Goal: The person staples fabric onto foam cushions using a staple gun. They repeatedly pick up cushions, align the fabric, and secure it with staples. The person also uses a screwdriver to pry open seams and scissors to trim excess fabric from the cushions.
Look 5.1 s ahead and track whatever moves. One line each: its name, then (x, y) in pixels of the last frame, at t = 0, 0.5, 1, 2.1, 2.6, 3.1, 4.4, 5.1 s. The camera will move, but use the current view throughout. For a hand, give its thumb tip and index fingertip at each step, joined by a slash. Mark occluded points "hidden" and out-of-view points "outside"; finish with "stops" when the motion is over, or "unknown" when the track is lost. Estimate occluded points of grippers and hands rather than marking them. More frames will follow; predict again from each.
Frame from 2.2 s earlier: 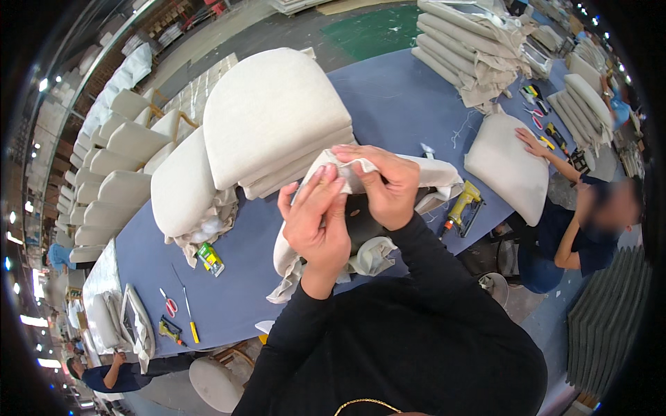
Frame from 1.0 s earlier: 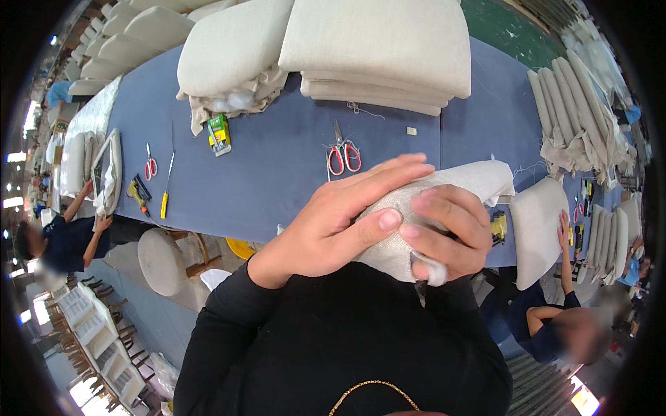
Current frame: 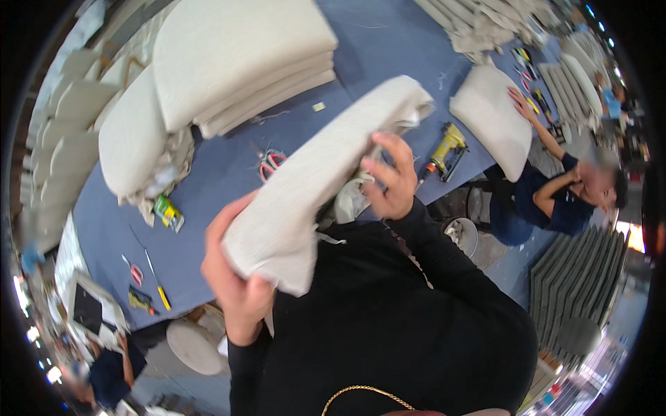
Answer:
beige fabric seat cushion with black backing: (323, 185) (314, 182) (313, 172) (255, 205) (275, 201) (325, 184) (315, 177) (324, 230)
yellow pneumatic staple gun: (447, 151) (470, 140) (469, 151) (451, 160) stops
small beige block: (318, 106) (318, 106) (318, 106) (318, 106) (317, 113) (316, 119) (405, 208) (310, 346)
left hand: (273, 268)/(238, 199) (280, 253)/(240, 198) (280, 167)/(253, 135) (177, 324)/(169, 313) (245, 337)/(203, 316) (322, 265)/(270, 231) (314, 197)/(271, 167) (387, 259)/(348, 228)
right hand: (362, 177)/(361, 157) (457, 144)/(474, 133) (439, 170)/(437, 150) (415, 142)/(430, 126) (325, 114)/(323, 111) (331, 137)/(323, 122) (429, 107)/(429, 128) (385, 243)/(417, 252)

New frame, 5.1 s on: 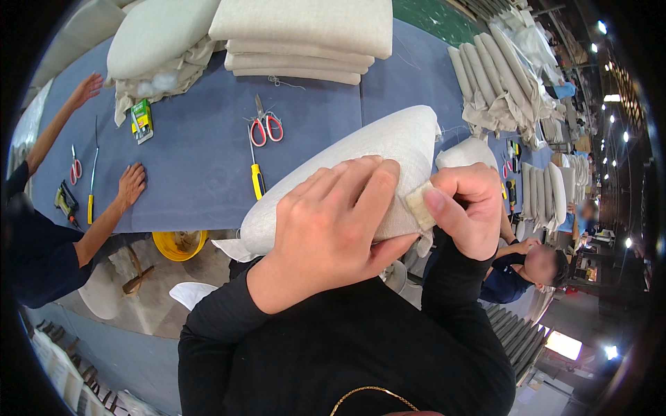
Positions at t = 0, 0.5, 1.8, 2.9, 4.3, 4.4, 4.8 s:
beige fabric seat cushion with black backing: (359, 166) (357, 171) (352, 155) (333, 160) (290, 127) (291, 130) (289, 135)
yellow pneumatic staple gun: (423, 200) (423, 200) (423, 200) (423, 200) (330, 179) (326, 186) (336, 192)
small beige block: (420, 205) (420, 205) (414, 185) (340, 114) stops
left hand: (395, 221)/(395, 167) (397, 225)/(393, 170) (389, 203)/(381, 145) (290, 225)/(258, 179) (266, 99)/(252, 74) (266, 102)/(254, 78) (269, 110)/(255, 81)
right hand: (421, 192)/(433, 217) (417, 192)/(434, 216) (415, 177)/(434, 202) (367, 143)/(370, 139) (357, 155)/(342, 119) (356, 156)/(341, 121) (361, 159)/(346, 125)

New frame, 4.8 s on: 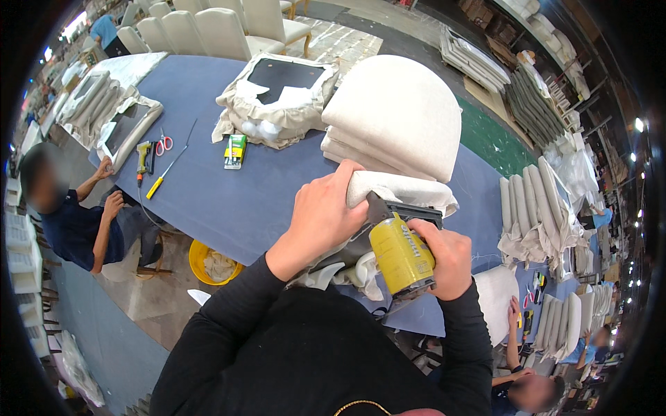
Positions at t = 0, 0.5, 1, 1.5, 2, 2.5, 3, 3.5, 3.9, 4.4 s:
beige fabric seat cushion with black backing: (366, 220) (372, 218) (373, 218) (377, 210) (383, 302) (373, 296) (397, 248) (391, 239) (400, 226) (397, 228)
yellow pneumatic staple gun: (401, 252) (401, 254) (403, 261) (440, 270) hidden hidden hidden hidden hidden hidden
yellow-handled screwdriver: (316, 234) (316, 234) (316, 234) (316, 234) (316, 234) (316, 234) (313, 240) (265, 260) (271, 267) (295, 249)
left hand: (359, 198)/(357, 175) (361, 200)/(359, 176) (360, 206)/(364, 180) (362, 199)/(349, 172) (339, 313)/(336, 258) (302, 251)/(305, 228) (317, 262)/(319, 247) (272, 269)/(272, 264) (280, 266)/(278, 267) (338, 263)/(334, 255)
right hand: (408, 252)/(408, 225) (410, 253)/(409, 224) (410, 255)/(411, 226) (420, 272)/(434, 257) (423, 294)/(431, 293) (482, 301)/(480, 296) (494, 284)/(497, 270) (486, 261)/(489, 247) (480, 212)/(492, 201) (469, 186)/(490, 181)

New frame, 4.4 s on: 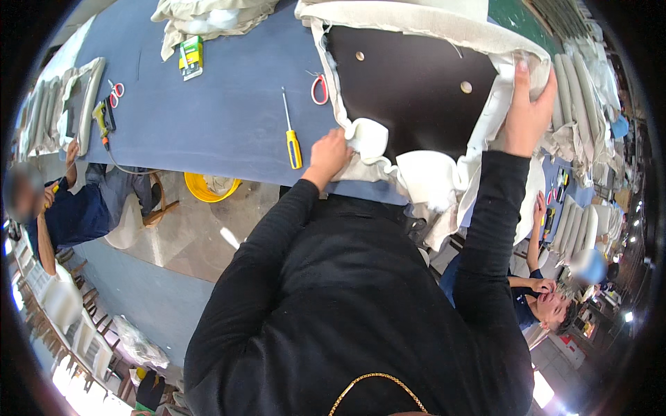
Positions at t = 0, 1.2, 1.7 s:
beige fabric seat cushion with black backing: (416, 104) (342, 160) (342, 160)
yellow-handled screwdriver: (291, 139) (291, 139) (256, 137)
wad of white stuffing: hidden (450, 109) (439, 99)
left hand: (346, 148)/(340, 139) (257, 101)/(251, 102) (258, 128)/(258, 132)
right hand: (519, 65)/(542, 65) (464, 97)/(435, 96) (442, 95)/(439, 77)

